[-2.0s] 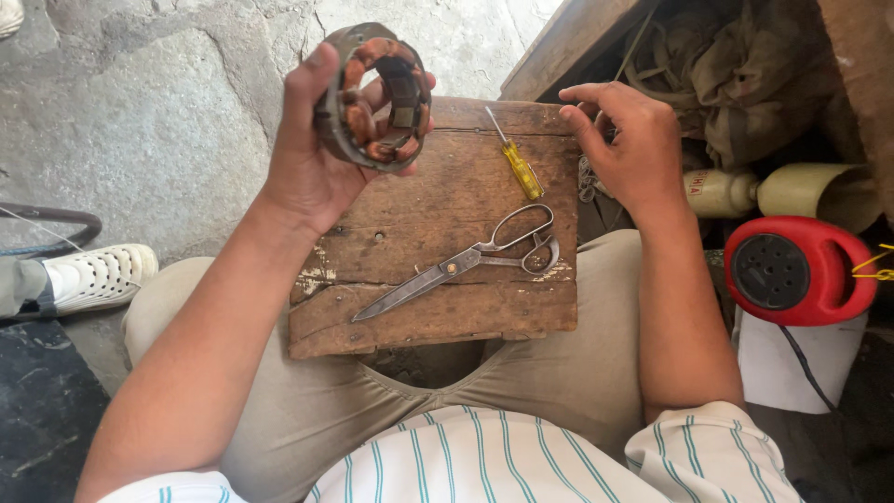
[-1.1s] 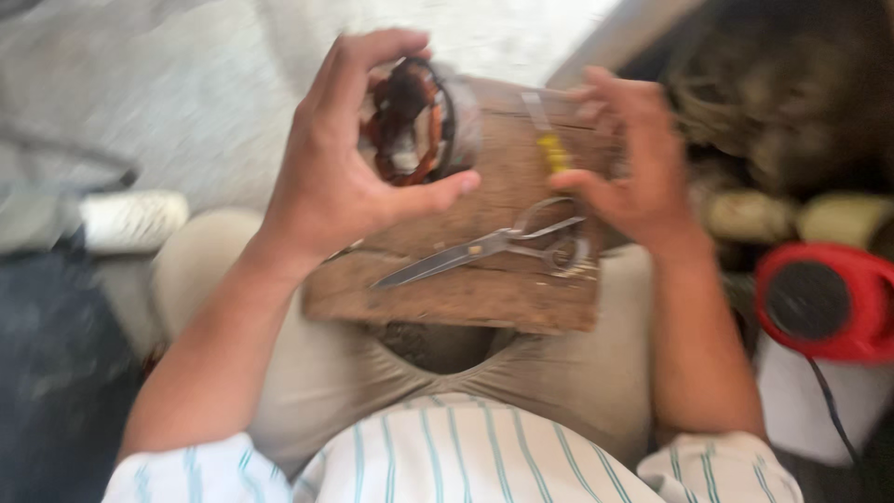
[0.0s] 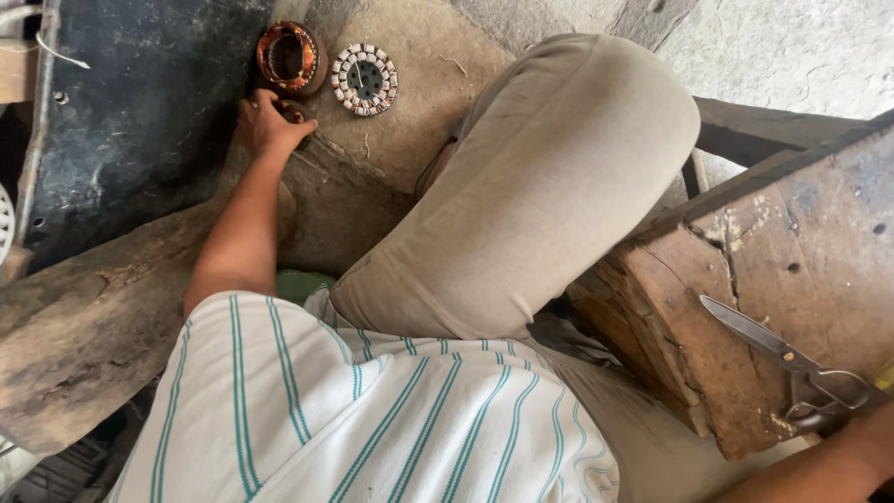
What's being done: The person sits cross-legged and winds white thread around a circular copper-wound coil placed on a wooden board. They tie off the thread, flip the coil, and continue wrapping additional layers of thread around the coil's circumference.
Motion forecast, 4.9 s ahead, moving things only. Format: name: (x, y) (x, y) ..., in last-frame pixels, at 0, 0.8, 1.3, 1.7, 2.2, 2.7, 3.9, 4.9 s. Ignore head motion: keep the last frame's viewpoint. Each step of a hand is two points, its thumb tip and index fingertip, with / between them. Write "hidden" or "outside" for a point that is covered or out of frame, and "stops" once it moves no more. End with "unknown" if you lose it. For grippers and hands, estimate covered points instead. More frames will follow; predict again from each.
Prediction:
round coil wrapped in white thread: (365, 78) (387, 73) (416, 33) outside outside outside outside outside
large metal scissors: (793, 359) (793, 359) (793, 359) (802, 334) outside (872, 180) stops
left hand: (318, 122)/(272, 87) (394, 114)/(384, 22) (397, 54)/outside (520, 60)/(496, 50) (786, 398)/outside (803, 350)/outside (825, 331)/(833, 323) (836, 324)/(863, 320)
right hand: (887, 398)/outside outside (863, 343)/(879, 332) (781, 336)/(806, 312) (869, 221)/outside outside (819, 350)/(855, 336) (808, 352)/(842, 349)

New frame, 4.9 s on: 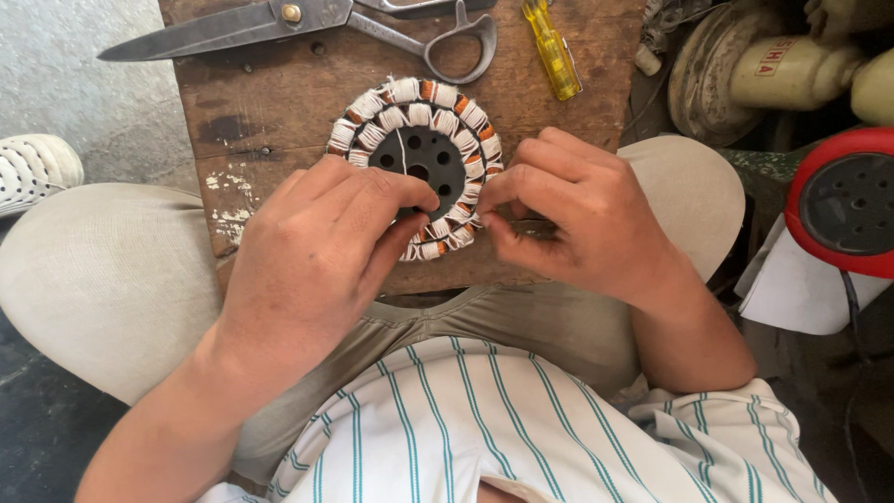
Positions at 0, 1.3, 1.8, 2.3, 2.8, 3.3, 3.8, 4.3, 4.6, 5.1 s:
round coil wrapped in white thread: (415, 168) (416, 160) (414, 158) (408, 158) (410, 158) (409, 156) (407, 156) (390, 165) stops
left hand: (422, 226)/(421, 207) (437, 248)/(450, 212) (433, 228)/(439, 197) (449, 267)/(452, 211) (437, 248)/(436, 230) (427, 237)/(439, 202) (420, 220)/(428, 196) (348, 196)/(338, 177) (319, 161)/(317, 149) (336, 202)/(325, 186)
right hand: (494, 218)/(494, 203) (485, 243)/(486, 227) (479, 240)/(487, 231) (486, 265)/(500, 252) (467, 259)/(484, 237) (461, 269)/(480, 246) (465, 259)/(486, 243) (464, 271)/(502, 236) (450, 244)/(461, 214) (451, 221)/(458, 211)

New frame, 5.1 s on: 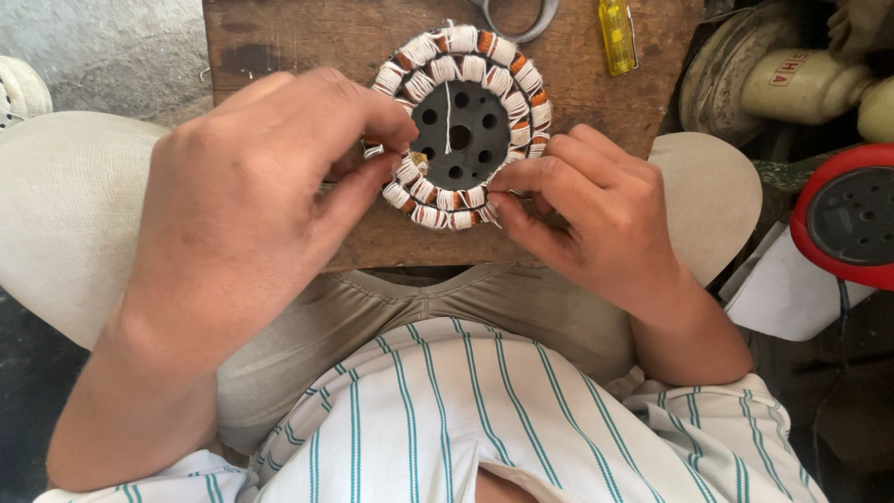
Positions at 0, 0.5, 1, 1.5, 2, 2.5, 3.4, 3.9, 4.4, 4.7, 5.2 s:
round coil wrapped in white thread: (455, 127) (455, 126) (457, 125) (463, 121) (464, 121) (478, 125) (474, 188) (485, 235) (499, 287) (497, 265) (446, 219)
left hand: (394, 158)/(391, 138) (402, 191)/(414, 169) (387, 124)/(355, 94) (434, 167)/(399, 148) (443, 135)/(404, 114) (432, 175)/(436, 155) (490, 189)/(487, 167) (472, 255)/(451, 220) (460, 281)/(440, 253) (447, 242)/(421, 209) outside
right hand: (494, 196)/(507, 186) (495, 191)/(506, 178) (507, 177)/(517, 168) (508, 178)/(519, 168) (510, 177)/(521, 167) (515, 180)/(529, 162) (506, 215)/(513, 196) (545, 220)/(556, 184) (543, 316)/(548, 297) (458, 299)/(471, 270) (411, 244)/(414, 220)

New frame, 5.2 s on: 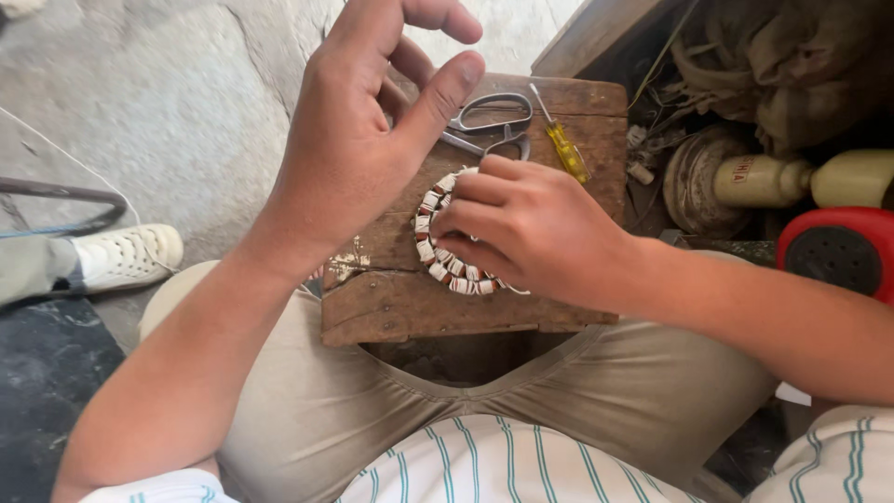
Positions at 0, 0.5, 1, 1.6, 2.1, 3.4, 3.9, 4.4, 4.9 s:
left hand: (468, 79)/(449, 53) (477, 80)/(463, 58) (482, 100)/(476, 76) (478, 97)/(474, 74) (479, 94)/(475, 69) (476, 91)/(473, 63) (475, 87)/(453, 78) (477, 86)/(463, 67) (479, 85)/(462, 74)
right hand: (446, 250)/(448, 233) (470, 275)/(465, 256) (468, 267)/(459, 243) (461, 254)/(461, 232) (457, 266)/(443, 237) (460, 256)/(458, 236) (489, 232)/(497, 215) (456, 264)/(450, 245) (547, 146)/(554, 136)

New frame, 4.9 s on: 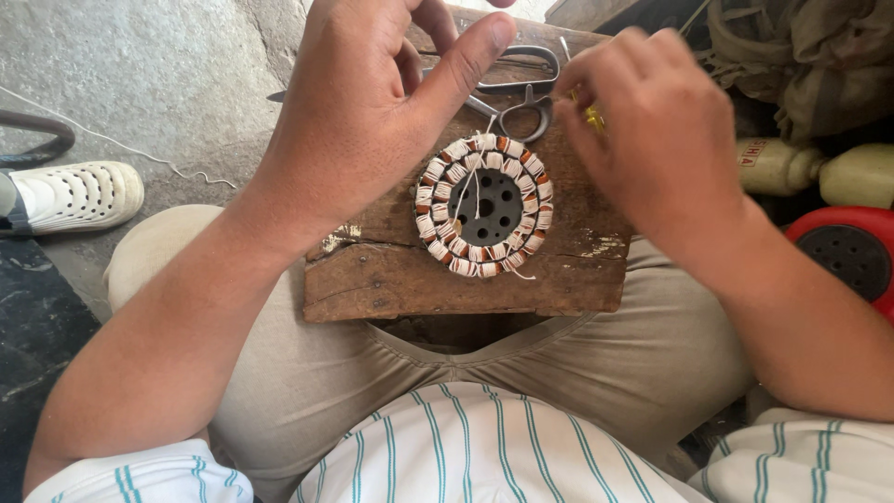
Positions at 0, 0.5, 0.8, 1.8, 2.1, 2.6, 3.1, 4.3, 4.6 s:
round coil wrapped in white thread: (483, 205) (476, 204) (475, 205) (478, 205) (478, 205) (475, 205) (477, 204) (476, 224) (478, 221)
left hand: (500, 37)/(479, 25) (502, 36)/(471, 28) (490, 42)/(471, 26) (511, 42)/(496, 24) (515, 68)/(500, 37) (518, 64)/(504, 34) (506, 66)/(501, 31) (516, 69)/(496, 39) (512, 68)/outside
right hand: (560, 114)/(570, 102) (468, 239)/(441, 218) (479, 243)/(453, 223) (494, 242)/(535, 240) (526, 177)/(537, 150) (449, 226)/(456, 204) (454, 248)/(469, 234) (452, 252)/(444, 223) (441, 268)/(456, 248)

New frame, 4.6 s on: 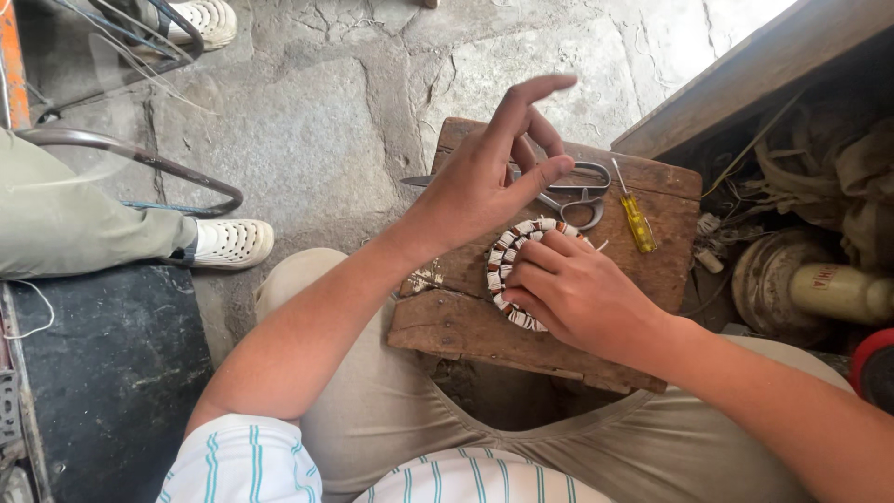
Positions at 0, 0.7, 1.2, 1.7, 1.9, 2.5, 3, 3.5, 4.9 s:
round coil wrapped in white thread: (539, 274) (547, 282) (540, 276) (542, 276) (545, 277) (547, 267) (545, 265) (551, 261) (554, 259)
left hand: (572, 169)/(564, 95) (577, 267)/(573, 243) (575, 173)/(570, 86) (561, 223)/(554, 214) (560, 220)/(557, 207) (550, 212)/(550, 200) (553, 212)/(549, 199) (548, 219)/(546, 203) (515, 241)/(503, 223)
right hand: (508, 306)/(520, 293) (612, 229)/(646, 212) (527, 307)/(509, 282) (526, 298)/(526, 278) (535, 291)/(535, 271) (544, 291)/(545, 271) (527, 299)/(531, 276) (532, 313)/(544, 302) (526, 273)/(532, 259)

